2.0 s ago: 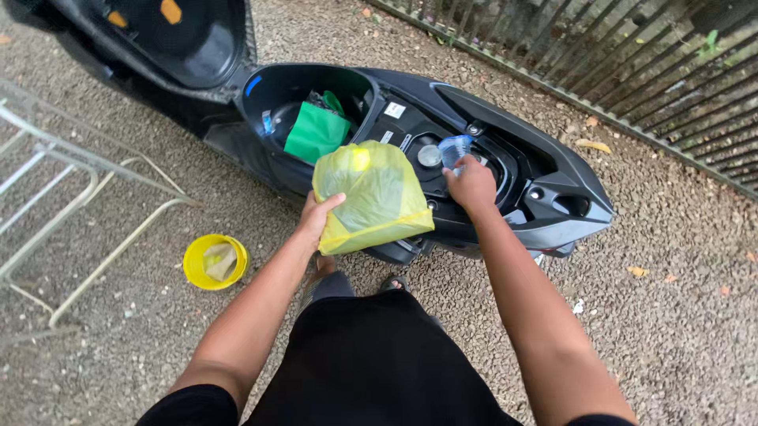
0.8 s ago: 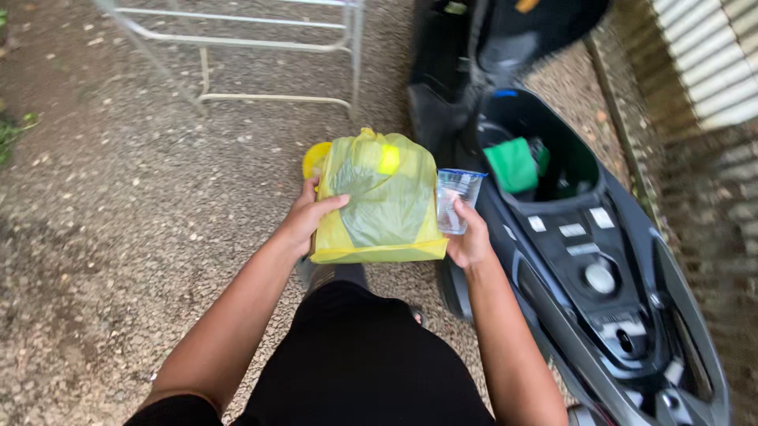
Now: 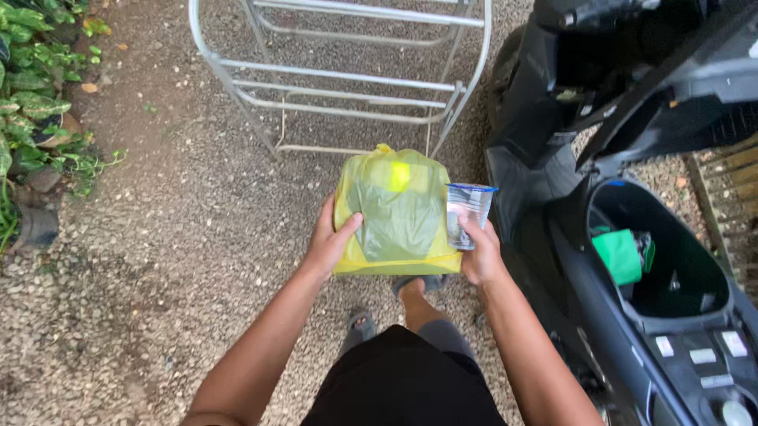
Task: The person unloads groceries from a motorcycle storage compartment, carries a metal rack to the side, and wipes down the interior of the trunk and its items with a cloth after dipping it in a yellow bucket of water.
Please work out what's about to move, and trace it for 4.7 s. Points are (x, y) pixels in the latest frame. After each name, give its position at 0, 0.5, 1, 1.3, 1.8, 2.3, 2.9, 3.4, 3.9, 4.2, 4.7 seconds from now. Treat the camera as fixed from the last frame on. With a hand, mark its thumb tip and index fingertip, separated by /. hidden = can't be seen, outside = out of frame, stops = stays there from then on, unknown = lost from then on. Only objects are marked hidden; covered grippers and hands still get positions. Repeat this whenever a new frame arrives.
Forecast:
yellow plastic bag of groceries: (396, 213) (415, 124) (412, 28) outside outside outside outside outside outside stops
clear plastic cup with blue lid: (468, 214) (484, 102) (467, 11) outside outside outside outside outside outside outside outside
left hand: (359, 215)/(346, 187) (383, 120)/(368, 110) (381, 13)/(369, 5) outside outside outside outside outside outside outside outside
right hand: (463, 218)/(453, 203) (477, 109)/(465, 105) (461, 23)/(459, 18) outside outside outside outside outside outside outside outside

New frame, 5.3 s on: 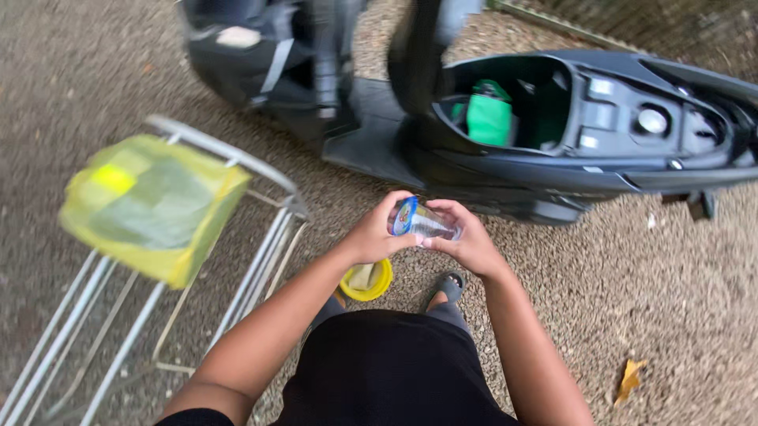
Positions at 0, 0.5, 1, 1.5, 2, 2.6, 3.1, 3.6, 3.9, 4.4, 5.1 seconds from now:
clear plastic cup with blue lid: (424, 221) (583, 174) (644, 129) (703, 49) (702, 54) (694, 86) (694, 86) (694, 86) (694, 86) (694, 86) hidden
green tote bag with black plastic contents: (489, 116) (489, 116) (489, 116) (489, 116) (489, 116) (489, 116) (445, 114) (487, 73) (517, 81) (470, 147) (133, 331)
left hand: (418, 240)/(413, 196) (572, 185)/(545, 155) (636, 143)/(603, 119) (697, 54)/(680, 39) (678, 74)/(675, 35) (453, 95)/(433, 81) (441, 104)/(412, 107) (477, 61)/(455, 53) (508, 61)/(496, 54) (506, 157)/(431, 160) (113, 397)/outside
right hand: (425, 244)/(427, 208) (587, 190)/(598, 158) (651, 131)/(659, 115) (697, 66)/(725, 56) (692, 73)/(700, 74) (497, 89)/(496, 83) (453, 104)/(463, 105) (510, 50)/(505, 44) (549, 56)/(538, 52) (528, 129)/(506, 110) (198, 354)/(123, 325)

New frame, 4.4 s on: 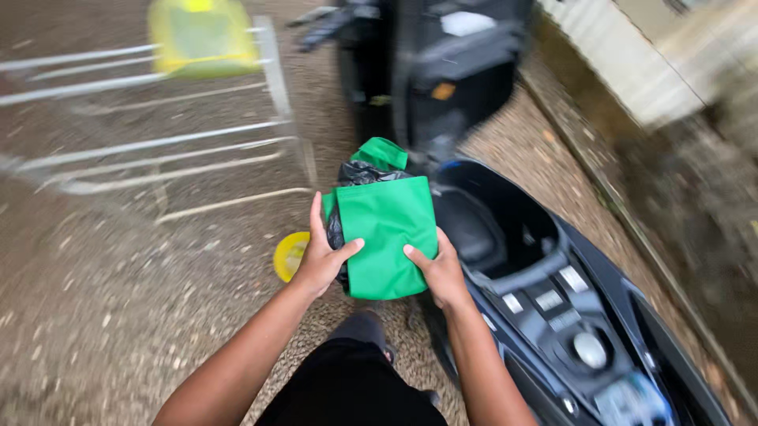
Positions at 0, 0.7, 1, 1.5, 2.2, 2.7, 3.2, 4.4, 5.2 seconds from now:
clear plastic cup with blue lid: (628, 400) hidden hidden hidden (576, 326) outside (548, 374) (297, 242) (12, 84)
green tote bag with black plastic contents: (383, 231) (86, 117) (86, 67) (103, 78) stops
black hinged motorcycle seat: (462, 65) (462, 65) (462, 65) (462, 65) (379, 37) (558, 251) (478, 244) (491, 203) (491, 203)
left hand: (361, 242)/(320, 195) (49, 127)/outside (57, 73)/(16, 48) (36, 41)/(7, 22) (351, 9)/outside (445, 242)/(484, 227) (441, 279)/(483, 279) (303, 258)/(285, 218) (36, 98)/outside
right hand: (404, 249)/(412, 226) (100, 152)/(85, 97) (83, 106)/(82, 65) (232, 96)/(235, 88) (554, 303)/(592, 330) (587, 417)/(587, 409) (536, 363)/(544, 360) (320, 258)/(314, 235) (75, 99)/(65, 71)

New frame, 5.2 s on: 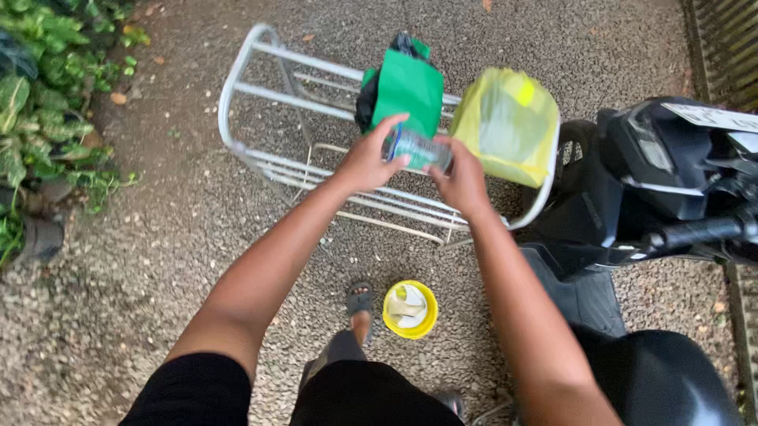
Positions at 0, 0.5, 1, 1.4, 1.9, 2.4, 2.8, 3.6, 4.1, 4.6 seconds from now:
clear plastic cup with blue lid: (417, 150) (394, 88) (393, 76) (397, 74) (410, 86) (405, 87) (407, 85) (399, 82) (399, 82) hidden
left hand: (408, 157)/(406, 111) (390, 100)/(386, 64) (383, 97)/(378, 64) (394, 156)/(392, 136) (399, 103)/(395, 78) (411, 79)/(396, 88) (416, 79)/(390, 70) (475, 196)/(479, 180) outside/(676, 401) outside
right hand: (428, 166)/(439, 137) (405, 110)/(411, 88) (410, 112)/(428, 81) (440, 193)/(453, 176) (406, 137)/(419, 116) (400, 125)/(430, 103) (403, 128)/(434, 97) (525, 255)/(535, 229) outside outside

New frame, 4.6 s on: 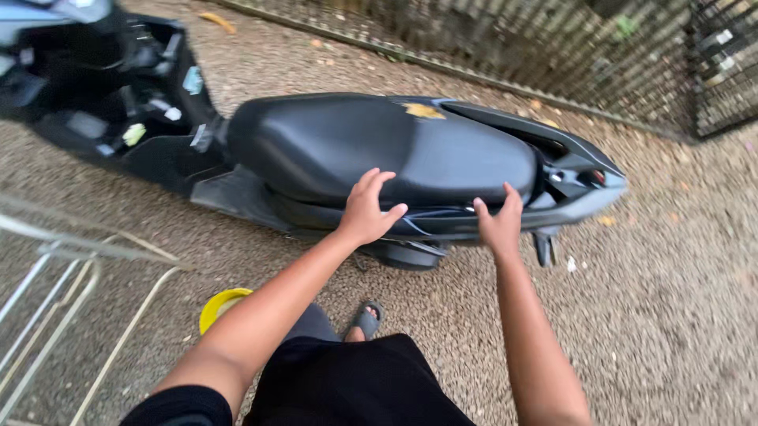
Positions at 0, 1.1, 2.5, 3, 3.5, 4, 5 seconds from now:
small blue and clear packet: hidden hidden hidden (243, 144) (272, 151) (303, 158) (221, 337)
black hinged motorcycle seat: (385, 148) (404, 140) (126, 18) (147, 106) stops
left hand: (402, 204)/(389, 170) (470, 197)/(481, 160) outside (267, 163)/(238, 153) (272, 163)/(245, 146) (291, 176)/(289, 178) (240, 366)/(229, 366)
right hand: (477, 200)/(507, 181) (502, 178)/(513, 186) outside (293, 168)/(293, 164) (285, 169)/(283, 164) (306, 153)/(305, 154) (216, 319)/(171, 294)

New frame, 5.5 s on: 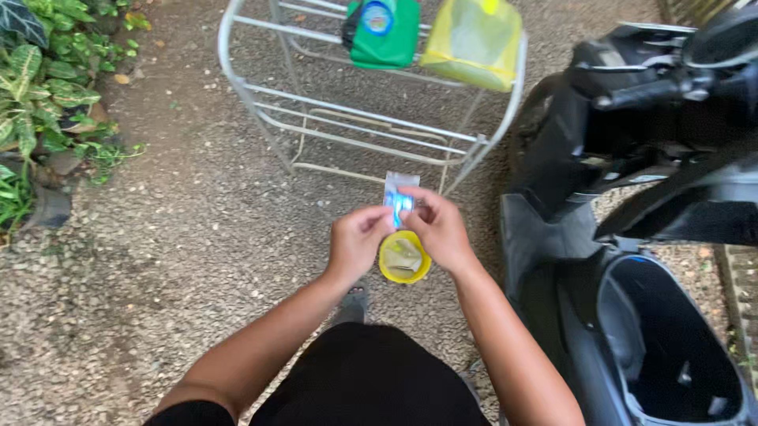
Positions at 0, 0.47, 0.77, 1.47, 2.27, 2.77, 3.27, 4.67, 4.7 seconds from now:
small blue and clear packet: (400, 199) (376, 132) (400, 102) (382, 19) (399, 3) (399, 3) hidden hidden hidden
beige wiping cloth: (403, 257) (403, 257) (403, 257) (403, 257) (403, 257) (403, 257) (403, 257) (386, 228) (386, 226)
left hand: (391, 222)/(393, 213) (362, 150)/(366, 138) (389, 123)/(391, 112) (375, 24)/(381, 18) (401, 50)/(407, 40) (437, 201)/(451, 184) (368, 242)/(369, 233) (397, 217)/(392, 210) (396, 215)/(393, 210)
right hand: (405, 217)/(402, 196) (379, 153)/(380, 114) (405, 117)/(408, 76) (382, 39)/(389, 29) (432, 91)/(444, 81) (460, 275)/(465, 267) (399, 276)/(397, 278) (394, 222)/(390, 217) (394, 222)/(390, 217)

